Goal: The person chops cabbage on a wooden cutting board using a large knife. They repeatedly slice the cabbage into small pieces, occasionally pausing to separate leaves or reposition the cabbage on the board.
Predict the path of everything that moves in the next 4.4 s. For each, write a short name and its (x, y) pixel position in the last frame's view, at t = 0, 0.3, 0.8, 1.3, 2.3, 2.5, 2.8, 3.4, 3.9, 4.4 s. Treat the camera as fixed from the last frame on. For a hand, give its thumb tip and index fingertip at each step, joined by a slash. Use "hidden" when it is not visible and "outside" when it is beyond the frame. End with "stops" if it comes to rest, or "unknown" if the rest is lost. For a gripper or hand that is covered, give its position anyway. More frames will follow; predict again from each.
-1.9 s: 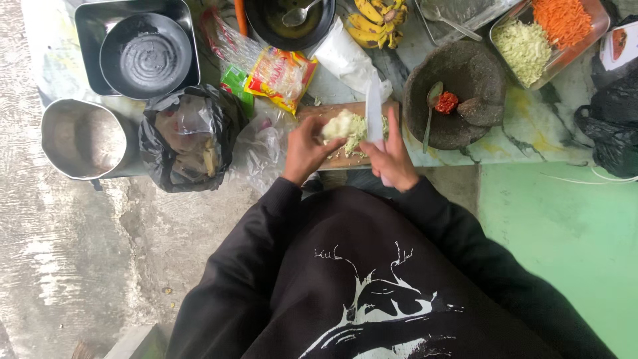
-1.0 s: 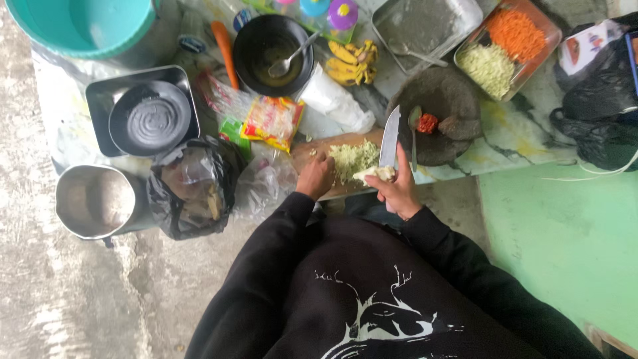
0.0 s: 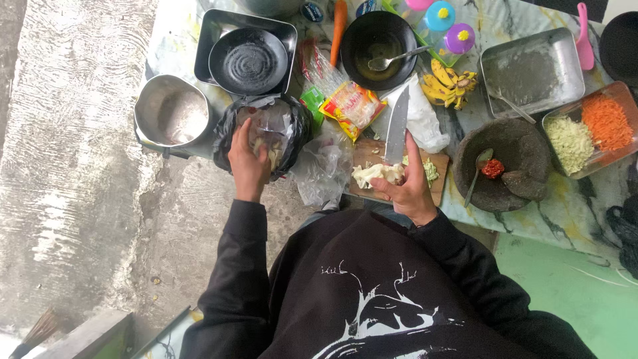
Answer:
large kitchen knife: (396, 137) (401, 130) (445, 158) (455, 160) (489, 152) (502, 155) (499, 153) (484, 151) (474, 144) (483, 149)
pale cabbage chunk: (378, 175) (378, 179) (393, 188) (382, 169) (408, 182) (412, 187) (413, 190) (400, 200) (408, 203) (410, 202)
left hand: (263, 143)/(249, 118) (278, 136)/(263, 101) (390, 199)/(393, 152) (376, 184)/(382, 148) (399, 198)/(402, 164) (398, 196)/(400, 173) (398, 202)/(400, 179) (393, 207)/(391, 180) (398, 211)/(393, 195) (403, 216)/(384, 192)
right hand: (375, 180)/(398, 129) (372, 196)/(412, 125) (381, 191)/(449, 147) (391, 200)/(460, 151) (417, 202)/(479, 143) (414, 210)/(486, 145) (424, 206)/(483, 150) (408, 212)/(474, 145) (429, 194)/(467, 140) (437, 191)/(475, 140)

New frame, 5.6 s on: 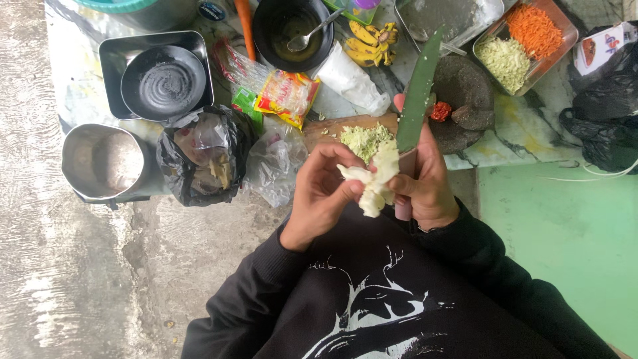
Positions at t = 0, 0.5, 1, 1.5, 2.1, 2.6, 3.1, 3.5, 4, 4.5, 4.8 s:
large kitchen knife: (415, 108) (404, 114) (417, 118) (446, 116) (458, 121) (477, 137) (464, 142) (424, 167) (455, 126) (378, 117) (344, 99)
pale cabbage chunk: (374, 179) (375, 182) (373, 190) (373, 183) (370, 185) (374, 190) (369, 185) (357, 200) (378, 188) (341, 189) (318, 145)
small cabbage leaf piece: hidden hidden hidden hidden hidden hidden hidden hidden (330, 156) (295, 174) (270, 170)
left hand: (362, 183)/(354, 160) (361, 184)/(359, 173) (360, 185)/(357, 182) (358, 190)/(348, 167) (354, 205)/(351, 155) (353, 199)/(353, 187) (361, 216)/(362, 168) (353, 183)/(357, 167) (327, 159)/(332, 150) (291, 166)/(293, 166) (271, 173)/(268, 161)
right hand: (391, 185)/(404, 102) (394, 183)/(387, 112) (387, 194)/(401, 113) (389, 188)/(433, 110) (382, 196)/(433, 110) (376, 195)/(458, 119) (371, 194)/(453, 126) (364, 206)/(403, 141) (376, 195)/(439, 117) (342, 197)/(364, 110) (323, 155)/(336, 101)

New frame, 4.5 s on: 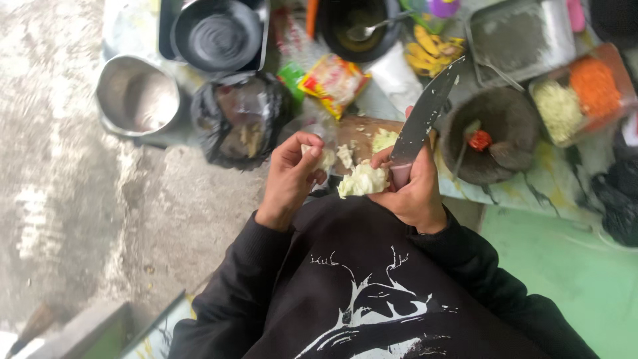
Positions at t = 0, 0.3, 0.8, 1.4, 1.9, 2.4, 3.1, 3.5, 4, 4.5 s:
large kitchen knife: (421, 120) (385, 94) (374, 87) (363, 167) (358, 168) (365, 170) (352, 165) (364, 174) (361, 171) (357, 175)
pale cabbage chunk: (363, 181) (346, 133) (352, 128) stops
small cabbage leaf piece: (319, 155) (293, 145) (336, 158) (352, 163) (349, 164) (348, 161) (347, 159) (348, 162) stops
left hand: (318, 146)/(319, 146) (294, 148)/(294, 135) (334, 163)/(333, 153) (347, 165)/(349, 161) (346, 165)/(346, 165) (347, 167)/(347, 166) (345, 168)/(347, 163) stops
right hand: (359, 189)/(409, 109) (347, 145)/(377, 94) (356, 131)/(379, 86) (366, 198)/(371, 169) (362, 204)/(362, 173) (369, 203)/(371, 171) (358, 199)/(358, 167) (369, 207)/(371, 177) (365, 205)/(368, 174) (359, 211)/(364, 179)

